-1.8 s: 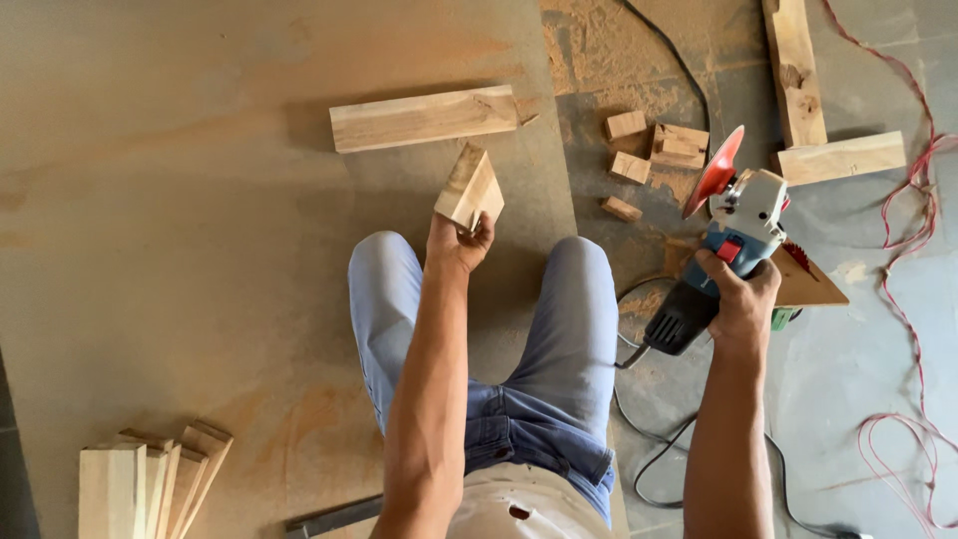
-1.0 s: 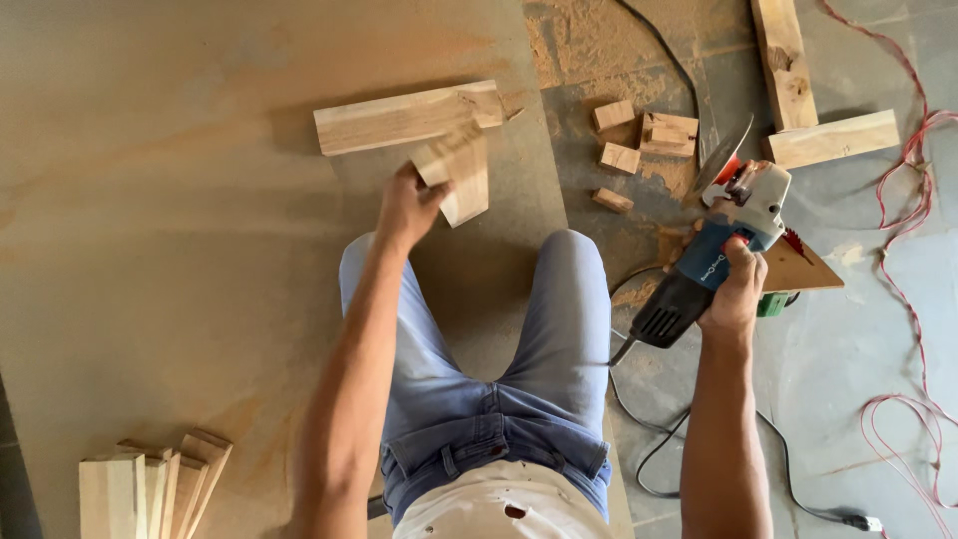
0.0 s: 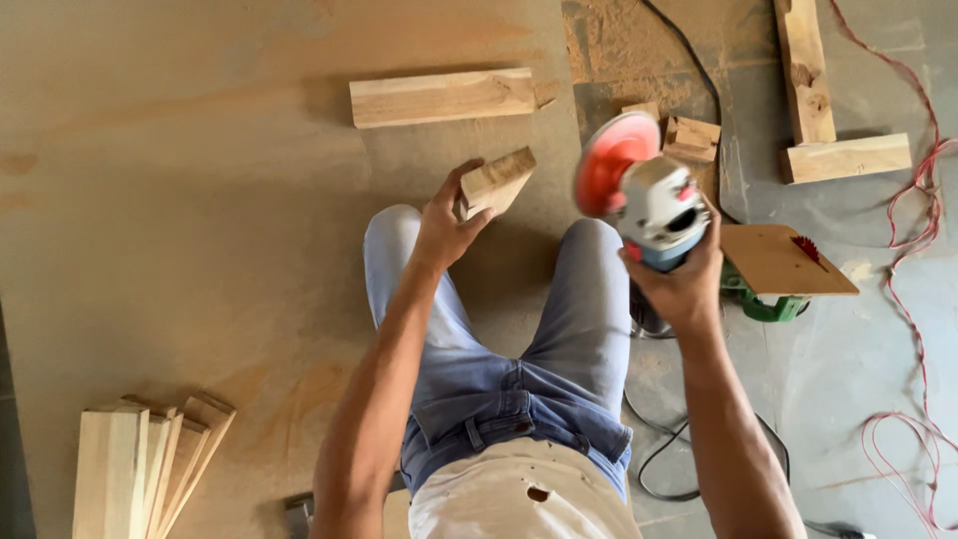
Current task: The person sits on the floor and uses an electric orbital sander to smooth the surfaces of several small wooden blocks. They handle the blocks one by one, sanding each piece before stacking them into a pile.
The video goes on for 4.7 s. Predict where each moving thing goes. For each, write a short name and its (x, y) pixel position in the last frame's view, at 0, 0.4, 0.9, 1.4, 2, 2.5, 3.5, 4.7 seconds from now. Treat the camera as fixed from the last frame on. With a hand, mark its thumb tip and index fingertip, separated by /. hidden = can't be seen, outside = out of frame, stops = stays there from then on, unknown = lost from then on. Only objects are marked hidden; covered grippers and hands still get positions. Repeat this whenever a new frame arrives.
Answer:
electric angle sander with red disc: (656, 222) (567, 238) (539, 247) (562, 237) (626, 215) (557, 240) (606, 227) (580, 242)
short pale wooden plank: (497, 183) (481, 189) (478, 195) (475, 200) (498, 195) (472, 205) (497, 199) (484, 214)
left hand: (490, 211)/(478, 164) (486, 206)/(487, 167) (491, 218)/(490, 183) (485, 215)/(485, 178) (488, 215)/(485, 184) (477, 220)/(481, 186) (492, 219)/(487, 189) (486, 227)/(487, 195)
right hand: (622, 252)/(682, 191) (560, 275)/(606, 206) (543, 289)/(571, 214) (555, 272)/(598, 201) (603, 246)/(667, 177) (563, 278)/(591, 202) (590, 261)/(646, 187) (571, 277)/(620, 207)

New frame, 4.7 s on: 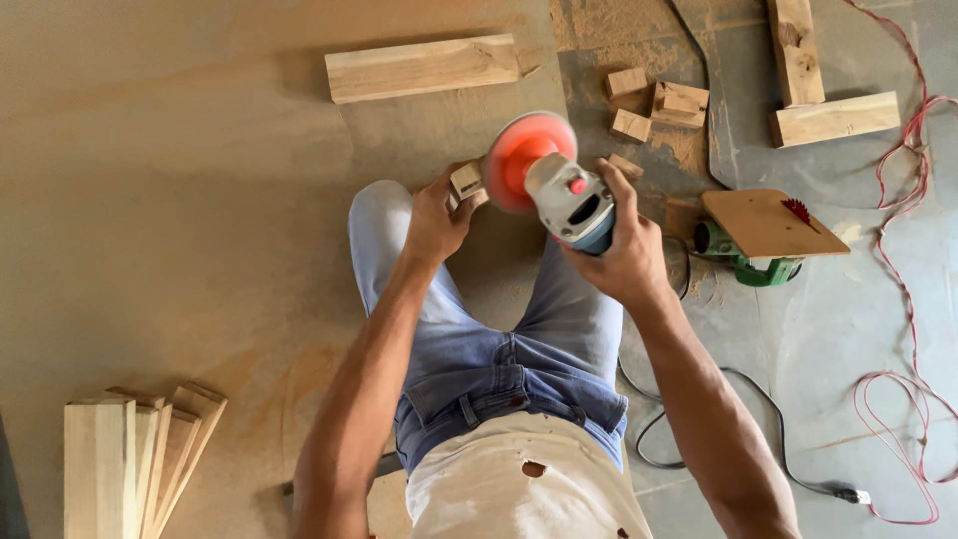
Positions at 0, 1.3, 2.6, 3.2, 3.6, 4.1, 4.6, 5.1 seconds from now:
electric angle sander with red disc: (569, 202) (567, 203) (686, 177) (658, 172) (551, 217) (528, 225) (568, 202) (608, 181)
short pale wooden plank: (470, 181) (470, 180) (458, 167) (467, 159) (459, 182) (464, 178) (469, 173) (483, 172)
left hand: (473, 194)/(472, 161) (474, 194)/(474, 157) (474, 154)/(453, 115) (464, 181)/(453, 139) (468, 195)/(474, 155) (474, 198)/(475, 154) stops
right hand: (561, 240)/(609, 162) (561, 241)/(607, 163) (645, 198)/(729, 131) (619, 207)/(697, 139) (545, 254)/(589, 178) (536, 266)/(559, 185) (556, 241)/(607, 162) (588, 223)/(649, 147)

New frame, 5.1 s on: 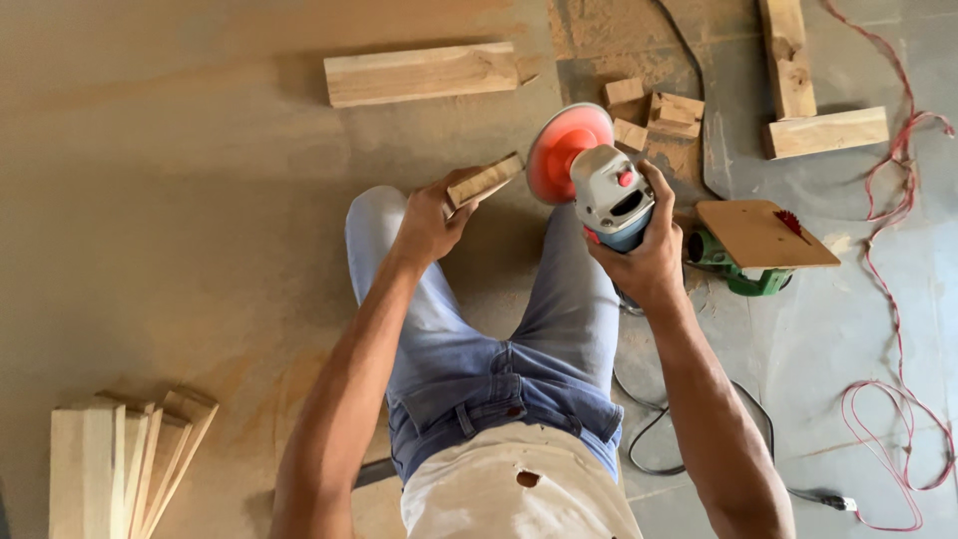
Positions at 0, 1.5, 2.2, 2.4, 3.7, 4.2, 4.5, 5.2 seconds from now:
electric angle sander with red disc: (608, 195) (612, 187) (603, 187) (575, 196) (598, 196) (532, 225) (539, 226) (583, 200)
short pale wooden plank: (484, 183) (477, 178) (474, 179) (469, 182) (475, 182) (445, 201) (448, 205) (474, 185)
left hand: (475, 201)/(476, 169) (469, 197)/(472, 164) (467, 198)/(469, 165) (467, 199)/(470, 164) (468, 202)/(471, 169) (453, 212)/(465, 175) (457, 209)/(464, 170) (472, 201)/(473, 170)
right hand: (588, 236)/(648, 163) (590, 227)/(653, 151) (587, 229)/(642, 147) (568, 240)/(618, 156) (583, 236)/(640, 156) (541, 266)/(570, 182) (546, 268)/(578, 184) (573, 242)/(620, 163)

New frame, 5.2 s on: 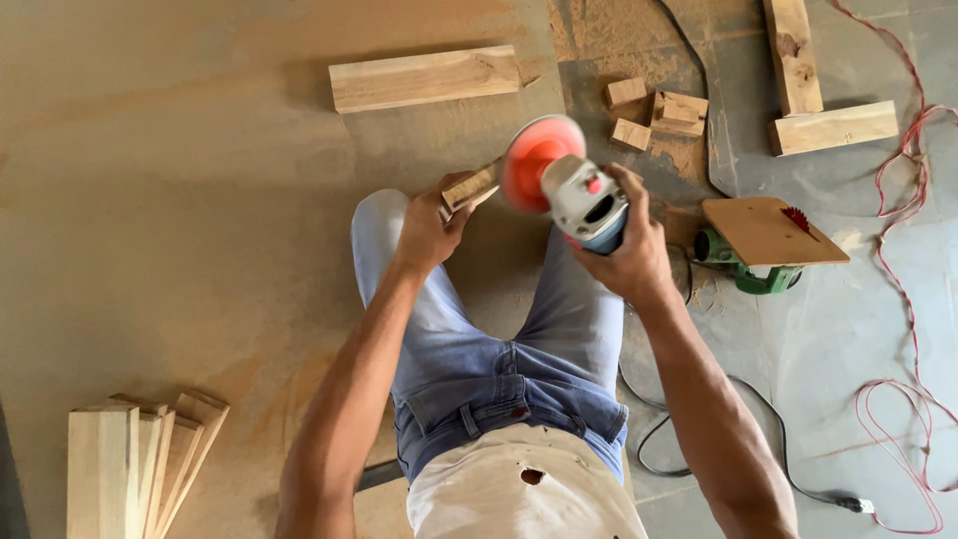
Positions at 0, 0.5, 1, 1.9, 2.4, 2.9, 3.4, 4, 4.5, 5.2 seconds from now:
electric angle sander with red disc: (581, 201) (605, 189) (527, 225) (674, 174) (654, 170) (543, 198) (528, 206) (524, 208) (543, 195) (542, 192)
short pale wooden plank: (473, 187) (476, 186) (444, 209) (451, 161) (423, 151) (427, 153) stops
left hand: (472, 203)/(472, 172) (467, 203)/(469, 173) (454, 213)/(455, 169) (462, 177)/(424, 110) (472, 186)/(398, 109) (461, 194)/(403, 122) (461, 197)/(405, 124) (467, 188)/(407, 123) (464, 193)/(405, 124) (463, 195)/(406, 124)
right hand: (572, 243)/(618, 163) (588, 228)/(640, 152) (541, 266)/(562, 184) (645, 202)/(709, 146) (620, 202)/(686, 134) (540, 238)/(580, 155) (531, 245)/(566, 158) (532, 247)/(560, 161) (542, 233)/(580, 148) (539, 234)/(575, 151)

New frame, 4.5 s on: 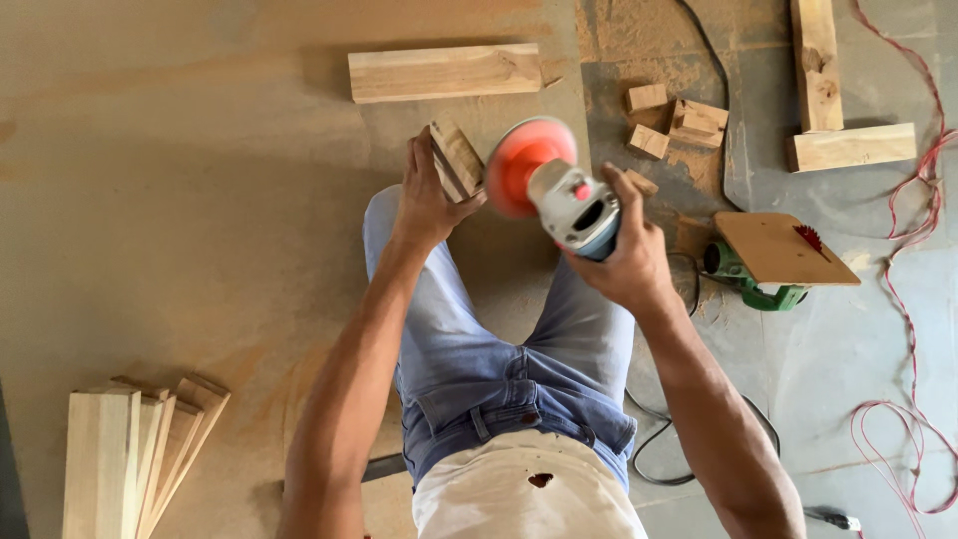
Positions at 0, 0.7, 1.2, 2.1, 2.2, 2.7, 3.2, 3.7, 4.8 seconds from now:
electric angle sander with red disc: (570, 207) (569, 204) (587, 199) (606, 192) (628, 193) (680, 191) (593, 212) (551, 224) (550, 228)
short pale wooden plank: (455, 160) (455, 158) (458, 156) (446, 162) (433, 167) (453, 153) (453, 171) stops
left hand: (485, 196)/(431, 123) (484, 198)/(432, 123) (487, 197)/(431, 124) (478, 201)/(418, 129) (455, 205)/(410, 137) (421, 131)/(429, 139) (440, 114)/(451, 148) stops
right hand: (566, 245)/(613, 162) (563, 246)/(607, 164) (577, 239)/(627, 161) (587, 230)/(645, 157) (603, 229)/(662, 158) (640, 222)/(718, 156) (576, 247)/(628, 169) (552, 257)/(583, 179) (551, 259)/(582, 185)

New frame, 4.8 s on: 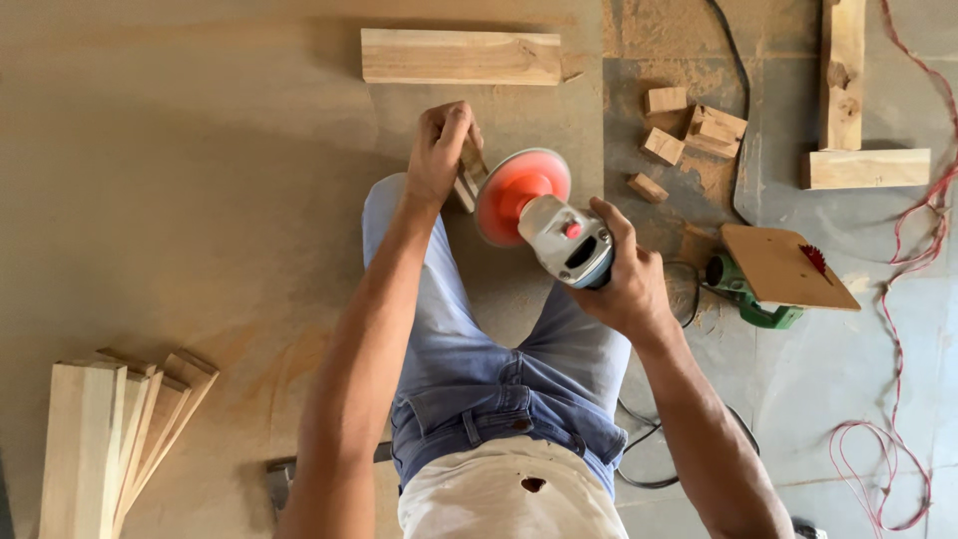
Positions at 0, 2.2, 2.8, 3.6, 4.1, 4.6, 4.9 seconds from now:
electric angle sander with red disc: (564, 241) (707, 209) (738, 171) (769, 167) (757, 179) (752, 185) (766, 172)
short pale wooden plank: (470, 169) (58, 483) (69, 414) stops
wooden plank with a knot: (461, 57) (461, 57) (461, 57) (498, 99) (479, 123) (452, 119) (444, 110)
left hand: (461, 108)/(472, 145) (133, 429)/(18, 426) (448, 126)/(423, 68) (490, 87)/(516, 116) (468, 174)/(488, 202) (444, 174)/(463, 167) (430, 170)/(438, 161)
right hand: (561, 273)/(602, 201) (687, 224)/(761, 184) (701, 188)/(772, 147) (732, 186)/(791, 161) (722, 192)/(778, 166) (718, 197)/(773, 173) (728, 188)/(791, 160)

